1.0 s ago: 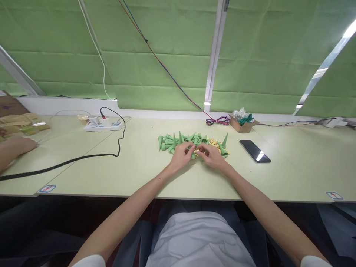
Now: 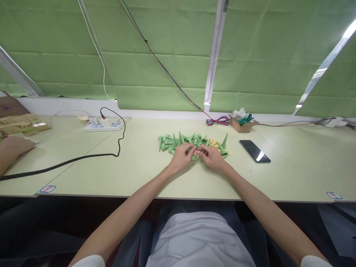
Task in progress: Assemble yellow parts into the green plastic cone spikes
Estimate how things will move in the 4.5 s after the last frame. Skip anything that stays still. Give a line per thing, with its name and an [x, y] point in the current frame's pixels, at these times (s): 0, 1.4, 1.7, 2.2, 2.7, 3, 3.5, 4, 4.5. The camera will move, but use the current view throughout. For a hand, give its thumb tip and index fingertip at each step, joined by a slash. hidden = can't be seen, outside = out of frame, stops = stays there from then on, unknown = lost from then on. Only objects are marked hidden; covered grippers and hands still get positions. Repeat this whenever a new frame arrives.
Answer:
right hand: [197, 152]/[199, 155] [196, 152]/[198, 156] [196, 152]/[198, 157] [197, 152]/[203, 159] [198, 149]/[204, 156] [198, 149]/[203, 157] [199, 148]/[205, 157] [201, 146]/[206, 155] [195, 154]/[203, 158]

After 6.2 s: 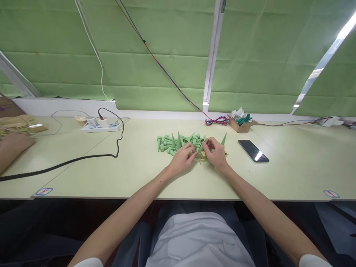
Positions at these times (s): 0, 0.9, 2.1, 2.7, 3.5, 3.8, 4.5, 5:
green cone spike: hidden hidden hidden hidden hidden [202, 141] [196, 149] [194, 151]
left hand: [197, 153]/[196, 156] [196, 155]/[200, 155] [195, 157]/[200, 159] [195, 158]/[199, 160] [195, 158]/[199, 161] [195, 158]/[199, 161] [195, 144]/[195, 147] [197, 147]/[190, 150]
right hand: [204, 143]/[206, 146] [208, 132]/[207, 132] [212, 128]/[209, 130] [204, 136]/[203, 136] [206, 139]/[202, 138] [205, 138]/[202, 137] [200, 154]/[200, 155] [198, 154]/[198, 153]

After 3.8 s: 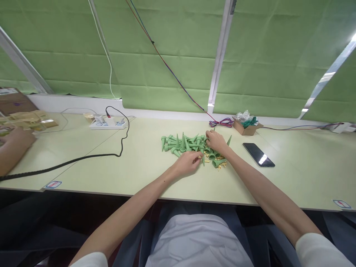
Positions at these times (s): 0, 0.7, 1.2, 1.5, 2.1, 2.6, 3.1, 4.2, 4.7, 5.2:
green cone spike: [206, 142] [201, 150] [198, 152] [192, 144] [192, 141] [191, 141] [190, 140] [194, 149] stops
left hand: [199, 159]/[203, 162] [200, 145]/[199, 148] [201, 148]/[194, 151] [196, 143]/[191, 145] [195, 144]/[192, 143] [194, 143]/[191, 142] [193, 142]/[190, 141] [201, 152]/[197, 152] stops
right hand: [209, 139]/[206, 138] [204, 155]/[205, 156] [203, 155]/[202, 154] [202, 154]/[200, 149] [194, 161]/[191, 162] [193, 162]/[192, 163] [194, 159]/[194, 161] [204, 146]/[203, 147] stops

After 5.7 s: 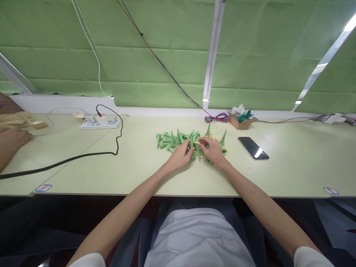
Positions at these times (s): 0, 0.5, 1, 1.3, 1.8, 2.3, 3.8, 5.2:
green cone spike: [191, 145] [192, 146] [191, 147] [191, 151] [191, 152] [191, 152] [190, 153] [194, 150]
small yellow stick part: [196, 142] [196, 143] [197, 143] [196, 144] [195, 143] [195, 144] [193, 150] [196, 145]
left hand: [195, 148]/[190, 151] [195, 150]/[192, 153] [195, 151]/[192, 151] [192, 140]/[193, 145] [187, 137]/[192, 145] [189, 138]/[194, 147] [191, 141]/[188, 149] [189, 141]/[195, 148]
right hand: [198, 144]/[197, 142] [199, 143]/[197, 144] [199, 142]/[197, 144] [199, 142]/[197, 144] [198, 143]/[196, 144] [197, 144]/[196, 145] [194, 149]/[195, 152] [196, 145]/[197, 149]

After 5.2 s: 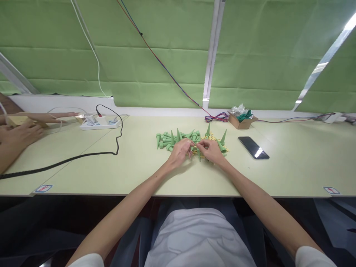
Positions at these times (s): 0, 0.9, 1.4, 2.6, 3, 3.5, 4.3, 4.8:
left hand: [189, 141]/[195, 148] [195, 141]/[193, 153] [198, 148]/[193, 151] [194, 139]/[196, 152] [197, 145]/[196, 152] [197, 149]/[196, 147] [195, 141]/[196, 154] [198, 146]/[193, 151]

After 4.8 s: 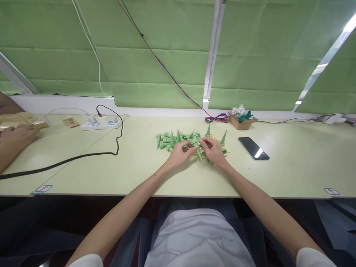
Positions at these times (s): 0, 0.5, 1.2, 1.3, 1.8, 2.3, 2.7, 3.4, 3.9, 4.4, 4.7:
left hand: [198, 147]/[193, 151] [197, 147]/[194, 142] [191, 139]/[198, 153] [192, 139]/[198, 152] [194, 142]/[196, 151] [196, 144]/[199, 149] [197, 145]/[201, 151] [197, 147]/[200, 145] [196, 147]/[197, 144] [195, 146]/[195, 142] [193, 140]/[193, 153]

